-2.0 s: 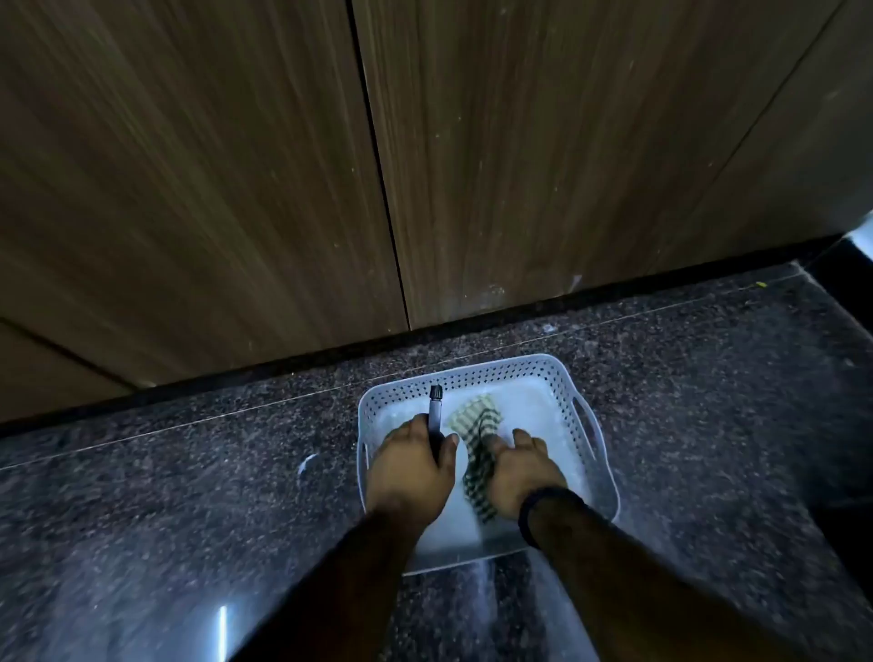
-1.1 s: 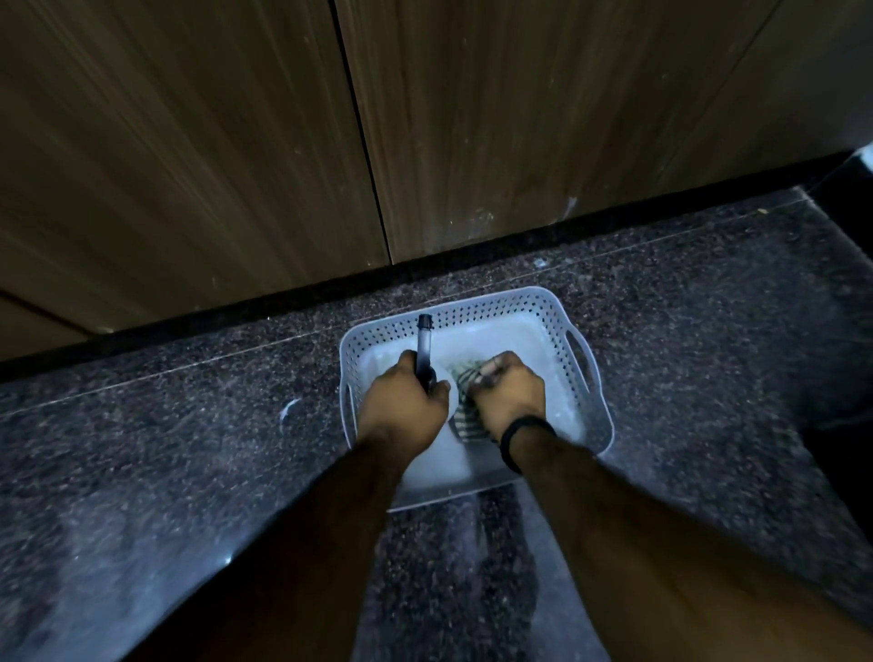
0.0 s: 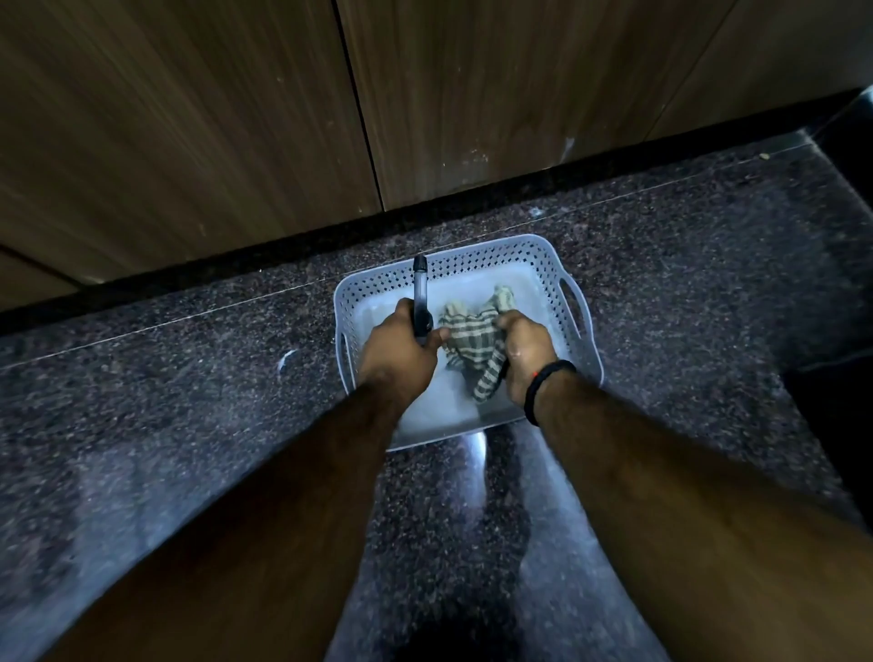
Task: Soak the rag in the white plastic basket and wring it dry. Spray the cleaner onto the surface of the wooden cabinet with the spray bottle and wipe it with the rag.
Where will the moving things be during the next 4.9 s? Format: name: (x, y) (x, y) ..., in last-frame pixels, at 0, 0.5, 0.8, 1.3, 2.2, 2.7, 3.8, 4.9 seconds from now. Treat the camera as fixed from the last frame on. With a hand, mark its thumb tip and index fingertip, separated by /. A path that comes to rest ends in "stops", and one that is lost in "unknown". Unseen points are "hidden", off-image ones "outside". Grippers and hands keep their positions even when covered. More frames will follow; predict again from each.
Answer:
white spray bottle with black trigger: (423, 322) (455, 241) (528, 116) hidden hidden hidden hidden hidden
green checked rag: (477, 338) (524, 265) (655, 14) hidden hidden hidden hidden hidden
left hand: (444, 322)/(421, 316) (486, 224)/(451, 230) outside/(507, 10) unknown
right hand: (496, 325)/(487, 328) (529, 233)/(500, 237) outside unknown

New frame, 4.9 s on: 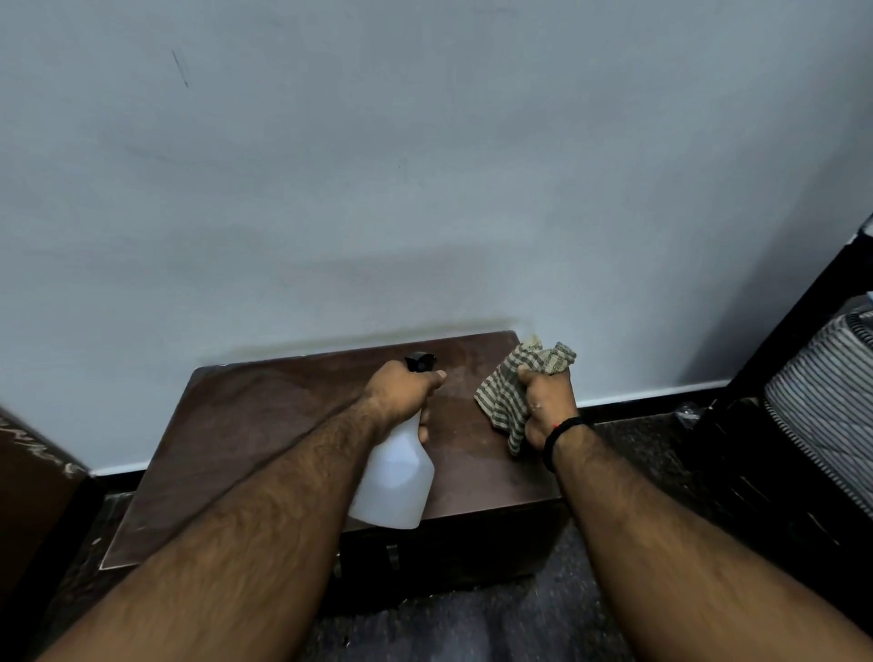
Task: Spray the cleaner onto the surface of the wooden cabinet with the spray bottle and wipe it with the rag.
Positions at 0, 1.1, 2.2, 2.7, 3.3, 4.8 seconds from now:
white spray bottle with black trigger: (398, 457) (297, 484) (151, 532) (270, 489) (353, 459) (238, 474)
green checked rag: (514, 385) (458, 381) (375, 389) (464, 368) (499, 372) (369, 362)
left hand: (442, 375)/(431, 397) (334, 397)/(330, 414) (184, 434)/(181, 451) (317, 403)/(313, 420) (404, 385)/(397, 403) (271, 387)/(271, 405)
right hand: (515, 380)/(525, 352) (443, 377)/(453, 354) (363, 393)/(379, 363) (460, 361)/(474, 340) (474, 388)/(487, 363) (338, 371)/(345, 345)

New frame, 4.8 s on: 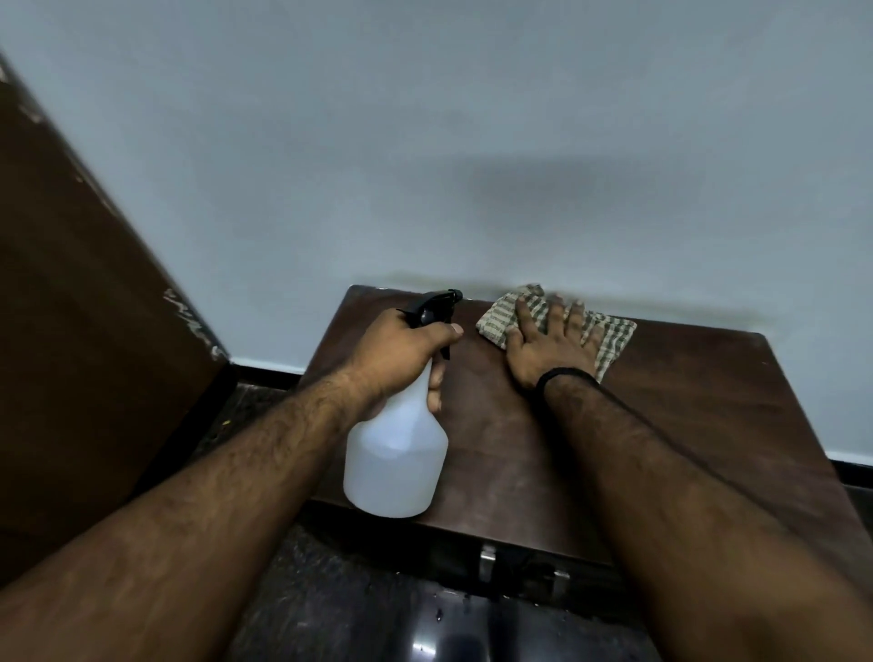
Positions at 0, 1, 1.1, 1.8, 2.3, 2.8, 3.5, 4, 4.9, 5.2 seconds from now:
white spray bottle with black trigger: (400, 427) (251, 436) (249, 442) (276, 473) (371, 482) (528, 515) (553, 607) (496, 611) (341, 635) (315, 654)
green checked rag: (552, 328) (386, 310) (382, 312) (395, 337) (502, 347) (690, 374) (735, 388) (732, 389) (728, 400) (707, 403)
left hand: (457, 332)/(446, 354) (299, 337)/(305, 353) (296, 341)/(300, 357) (331, 364)/(330, 388) (428, 374)/(423, 390) (606, 415)/(585, 425) (660, 509)/(642, 515) (594, 499)/(582, 515) (438, 511)/(433, 506) (415, 519)/(410, 532)
right hand: (513, 329)/(522, 298) (346, 322)/(350, 292) (343, 325)/(346, 296) (349, 355)/(348, 323) (466, 362)/(465, 327) (650, 380)/(646, 344) (718, 399)/(716, 361) (719, 402)/(717, 365) (685, 405)/(688, 369) (661, 408)/(666, 371)

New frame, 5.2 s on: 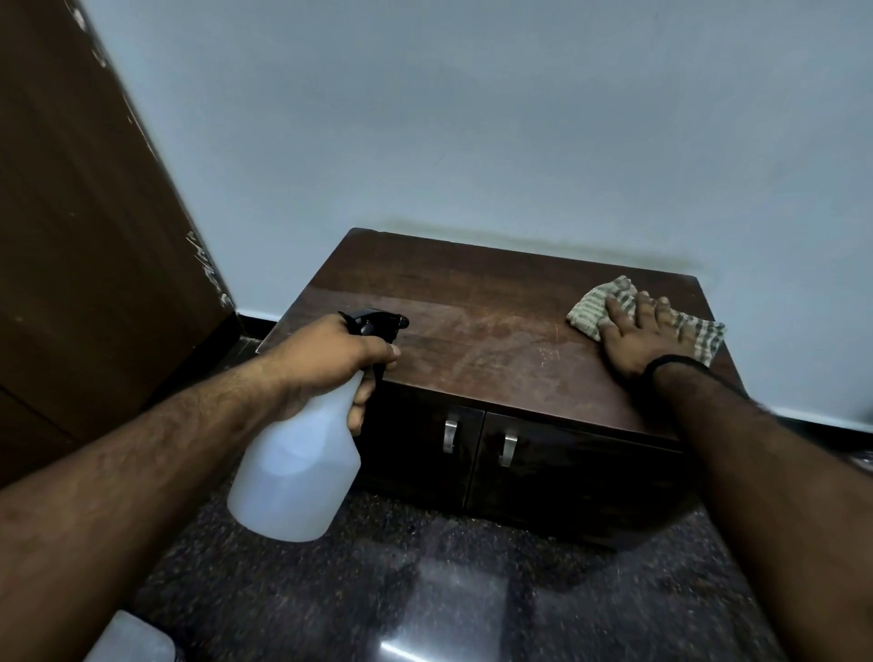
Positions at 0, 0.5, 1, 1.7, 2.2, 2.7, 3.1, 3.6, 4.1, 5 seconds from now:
white spray bottle with black trigger: (308, 442) (302, 446) (279, 451) (250, 460) (213, 455) (193, 454) (326, 470) (503, 485) (526, 501) (241, 502)
green checked rag: (641, 318) (637, 320) (624, 319) (547, 324) (470, 308) (354, 313) (442, 335) (626, 367) (693, 389) (353, 344)
left hand: (393, 354)/(388, 368) (390, 357)/(383, 373) (367, 357)/(361, 371) (339, 358)/(333, 379) (297, 351)/(299, 356) (278, 349)/(280, 363) (392, 366)/(389, 384) (567, 384)/(563, 420) (592, 399)/(581, 432) (266, 377)/(263, 422)
right hand: (603, 320)/(612, 298) (598, 320)/(606, 298) (585, 322)/(593, 300) (504, 327)/(510, 300) (426, 313)/(436, 285) (317, 330)/(310, 302) (404, 355)/(396, 321) (586, 378)/(574, 341) (661, 390)/(667, 356) (302, 358)/(307, 320)

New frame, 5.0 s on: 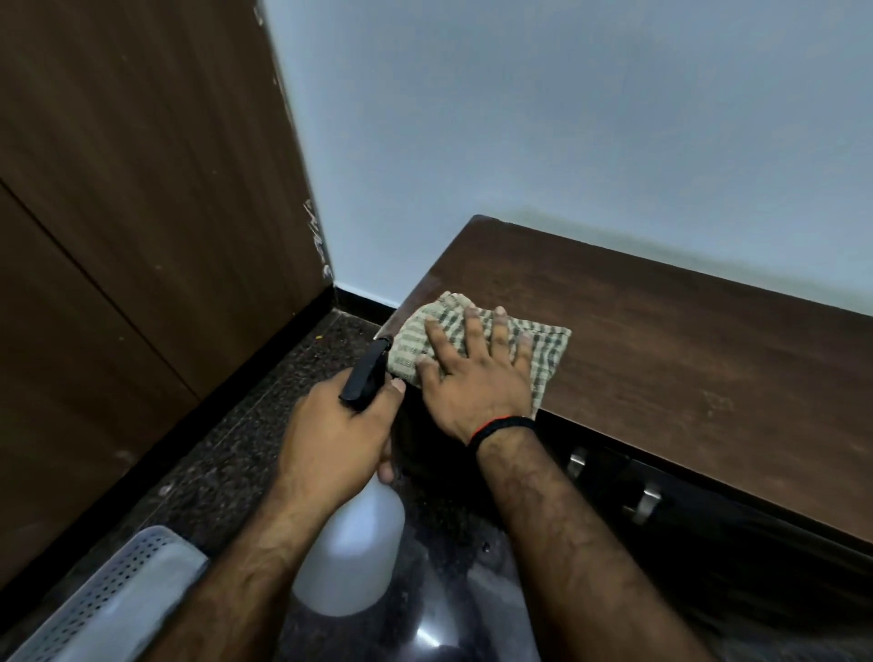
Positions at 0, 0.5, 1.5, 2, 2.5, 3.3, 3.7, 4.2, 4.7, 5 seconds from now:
white spray bottle with black trigger: (357, 512) (365, 448) (354, 372) (377, 397) (527, 447) (726, 492) (717, 391) (671, 326) (632, 343) (612, 373)
green checked rag: (477, 348) (455, 300) (467, 282) (473, 324) (637, 368) outside (825, 363) (774, 328) (716, 314) (694, 342)
left hand: (395, 376)/(387, 424) (394, 332)/(388, 382) (384, 274)/(383, 315) (413, 296)/(401, 327) (580, 334)/(565, 369) (821, 383)/(792, 416) (801, 282)/(778, 325) (739, 231)/(727, 276) (704, 242)/(686, 278) (696, 266)/(670, 299)
right hand: (424, 355)/(431, 312) (406, 307)/(408, 275) (420, 284)/(423, 257) (423, 341)/(418, 303) (582, 377)/(577, 333) (832, 441)/(836, 398) (760, 351)/(767, 320) (720, 315)/(729, 289) (667, 311)/(669, 282) (632, 341)/(630, 307)

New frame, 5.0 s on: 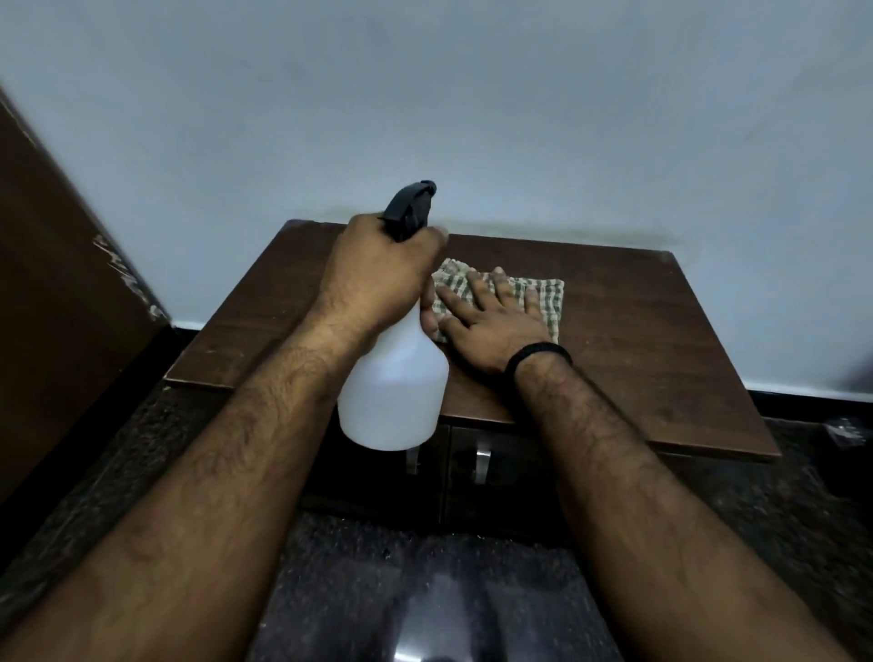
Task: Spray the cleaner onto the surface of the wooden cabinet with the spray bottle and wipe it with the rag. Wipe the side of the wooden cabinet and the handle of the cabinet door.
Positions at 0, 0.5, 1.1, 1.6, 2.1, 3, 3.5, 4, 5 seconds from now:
white spray bottle with black trigger: (396, 351) (400, 521) outside outside outside (243, 647) (186, 630) (206, 595) (231, 605)
green checked rag: (496, 302) (528, 379) (565, 436) (575, 447) (534, 448) (375, 435) (309, 415) (256, 409) (267, 439)
left hand: (440, 231)/(426, 267) (459, 374)/(443, 418) (457, 539)/(455, 557) (456, 556)/(457, 598) (398, 555)/(404, 574) (251, 542)/(254, 546) (195, 539)/(204, 539) (212, 517)/(218, 512) (226, 540)/(239, 519)
right hand: (443, 314)/(440, 282) (469, 389)/(468, 345) (538, 461)/(523, 412) (549, 482)/(537, 436) (509, 481)/(499, 439) (359, 458)/(325, 418) (280, 435)/(242, 405) (236, 436)/(192, 409) (269, 470)/(222, 448)

